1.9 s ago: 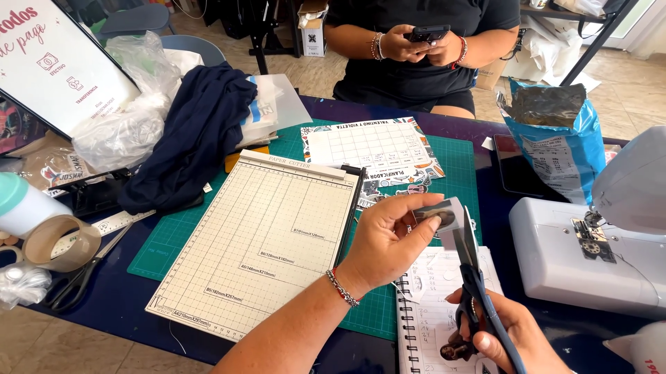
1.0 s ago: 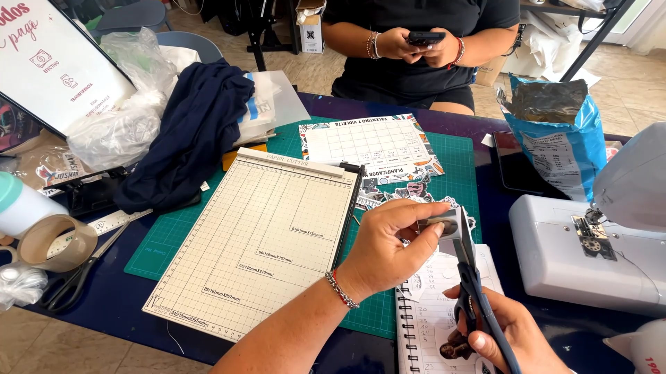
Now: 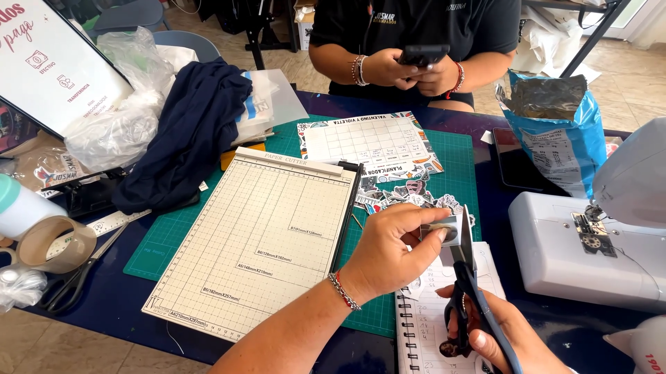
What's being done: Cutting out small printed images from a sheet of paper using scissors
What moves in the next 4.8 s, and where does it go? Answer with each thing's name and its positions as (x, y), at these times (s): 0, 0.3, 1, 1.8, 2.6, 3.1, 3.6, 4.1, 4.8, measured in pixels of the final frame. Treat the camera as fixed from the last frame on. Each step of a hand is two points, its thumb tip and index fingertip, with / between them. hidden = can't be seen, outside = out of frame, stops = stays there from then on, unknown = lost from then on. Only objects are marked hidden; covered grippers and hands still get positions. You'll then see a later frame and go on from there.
large scissors with dark blue handles: (465, 278) (465, 278) (464, 278) (468, 276) (511, 273) (545, 260) (556, 252) (572, 256) (618, 260)
small dark photo cutout: (443, 230) (444, 230) (444, 232) (443, 230) (405, 199) (405, 213) stops
blank white paper scrap: hidden hidden hidden hidden (440, 255) (435, 268) (430, 283) hidden hidden
left hand: (443, 235)/(449, 216) (442, 235)/(451, 217) (444, 235)/(451, 219) (444, 233)/(450, 217) (404, 204)/(411, 179) (456, 295)/(465, 258) (416, 329)/(417, 254) (386, 320)/(405, 311) (475, 298)/(499, 261)
right hand: (475, 336)/(438, 296) (474, 334)/(438, 295) (474, 335)/(438, 295) (462, 327)/(450, 305) (490, 326)/(476, 297) (514, 296)/(501, 285) (521, 289)/(514, 275) (532, 287)/(524, 278) (562, 287)/(561, 271)

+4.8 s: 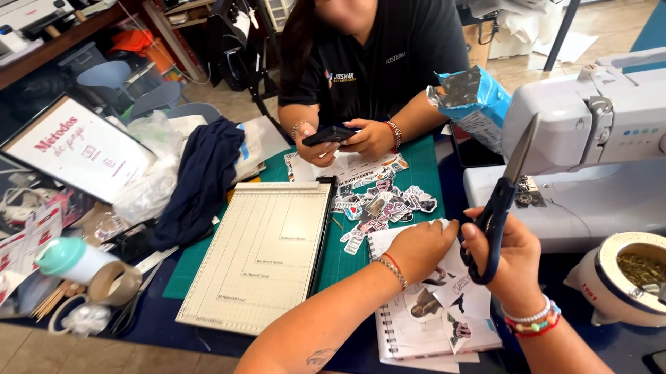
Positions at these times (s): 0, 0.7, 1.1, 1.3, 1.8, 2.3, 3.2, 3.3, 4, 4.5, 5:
large scissors with dark blue handles: (502, 197) (455, 215) (483, 194) (497, 192) (499, 196) (449, 221) (468, 215) (464, 213) (411, 239) (412, 231) (412, 230)
white paper piece with outlined lettering: (457, 288) (457, 288) (457, 288) (452, 290) (418, 248) (385, 209) (443, 240) (441, 241) (387, 185) (398, 200) (400, 205)
left hand: (440, 263)/(451, 227) (381, 207)/(387, 197) (391, 264)/(398, 264) (450, 278)/(445, 262) (454, 267)/(462, 246) (373, 192)/(378, 179) (420, 258)/(424, 252) (416, 248)/(421, 250) (376, 196)/(378, 199) (391, 208)/(399, 206) (393, 211)/(400, 203)
right hand: (466, 228)/(468, 217) (438, 248)/(438, 247) (451, 227)/(452, 213) (461, 225)/(464, 207) (460, 227)/(466, 208) (428, 259)/(429, 235) (433, 246)/(444, 225) (431, 246)/(442, 224) (406, 285)/(400, 246) (402, 272)/(399, 237) (403, 271)/(400, 240)

